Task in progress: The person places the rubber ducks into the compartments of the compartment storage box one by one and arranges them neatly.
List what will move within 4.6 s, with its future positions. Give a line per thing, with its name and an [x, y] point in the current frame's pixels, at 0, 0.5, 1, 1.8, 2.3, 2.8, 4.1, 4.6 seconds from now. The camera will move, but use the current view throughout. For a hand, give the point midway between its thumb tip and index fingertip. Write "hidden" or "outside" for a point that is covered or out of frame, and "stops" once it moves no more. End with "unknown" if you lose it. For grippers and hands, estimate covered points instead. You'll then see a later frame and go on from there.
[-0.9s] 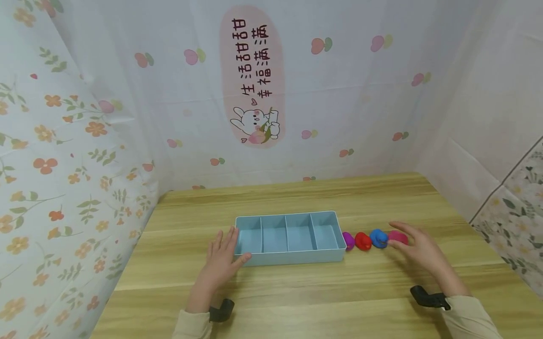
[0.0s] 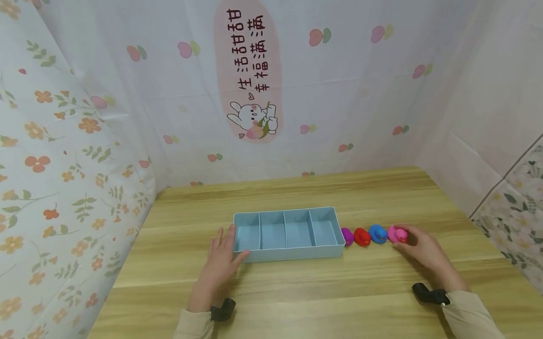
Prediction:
pink rubber duck: [397, 234] [398, 234] [398, 230] [382, 221] [366, 223] [352, 224] [316, 225] [303, 223]
right hand: [399, 236] [402, 235] [404, 231] [385, 223] [370, 224] [356, 225] [320, 228] [306, 226]

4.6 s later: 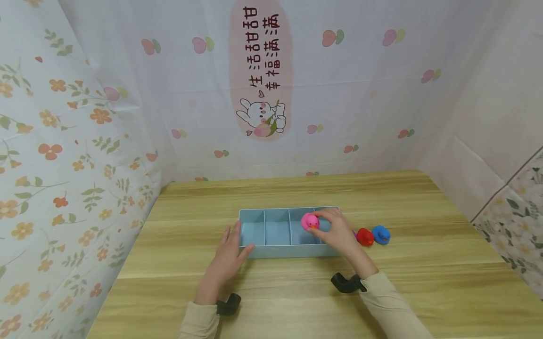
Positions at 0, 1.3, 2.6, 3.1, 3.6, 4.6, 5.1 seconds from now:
pink rubber duck: [310, 221] [277, 221] [252, 228] [251, 232] stops
right hand: [312, 224] [279, 223] [253, 231] [252, 235] [252, 238] [254, 226] [273, 219]

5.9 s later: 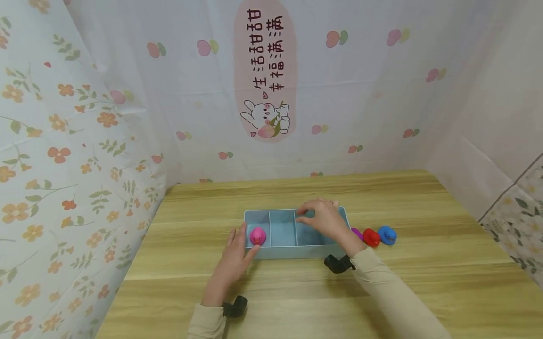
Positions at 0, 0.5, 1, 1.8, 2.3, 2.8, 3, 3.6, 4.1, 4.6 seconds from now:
right hand: [299, 220] [314, 219] [328, 219] [357, 218] [372, 221] [383, 224] [386, 226] [389, 233] stops

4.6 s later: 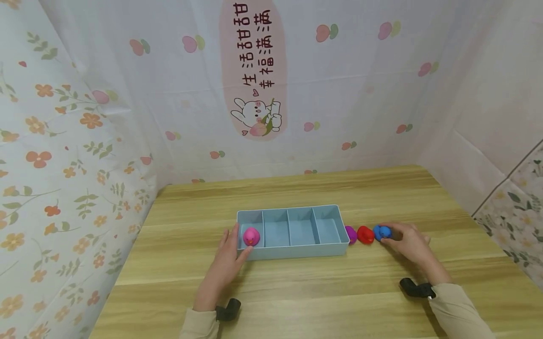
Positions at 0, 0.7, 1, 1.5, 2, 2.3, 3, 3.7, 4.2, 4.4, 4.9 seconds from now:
blue rubber duck: [383, 233] [382, 225] [378, 221] [368, 218] [356, 216] [349, 216] [334, 217] [312, 218] [298, 219] [291, 220] [279, 222]
right hand: [384, 233] [385, 224] [381, 221] [371, 218] [360, 216] [353, 216] [336, 217] [314, 220] [299, 221] [292, 221] [280, 223]

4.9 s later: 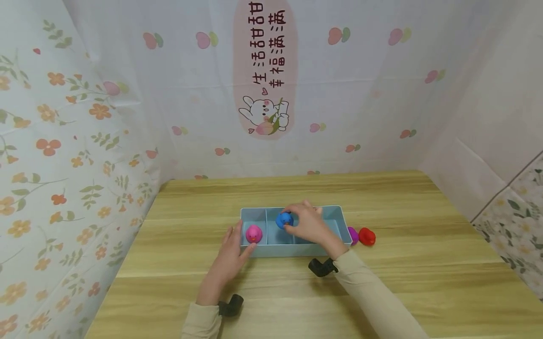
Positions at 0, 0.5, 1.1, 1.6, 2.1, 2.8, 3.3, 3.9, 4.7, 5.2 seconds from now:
blue rubber duck: [284, 220] [278, 228] stops
right hand: [285, 222] [278, 229] [278, 232] [279, 234] [284, 228] [295, 219] [311, 217] [335, 218] [365, 225] [370, 234]

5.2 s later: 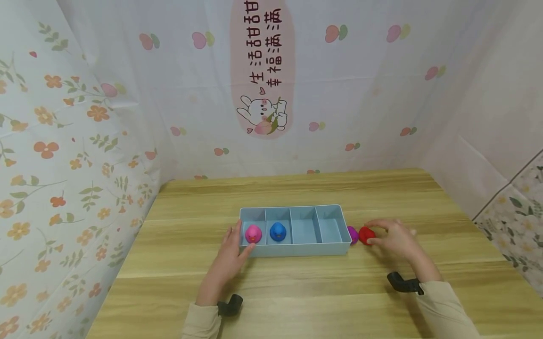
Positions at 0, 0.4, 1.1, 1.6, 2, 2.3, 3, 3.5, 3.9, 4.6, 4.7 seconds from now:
red rubber duck: [367, 234] [367, 235] [369, 234] [368, 226] [361, 221] [354, 218] [325, 218] [309, 220] [305, 224] [301, 228] [300, 228]
right hand: [370, 233] [370, 238] [372, 235] [370, 227] [365, 222] [358, 220] [328, 220] [312, 223] [308, 228] [304, 233] [304, 233]

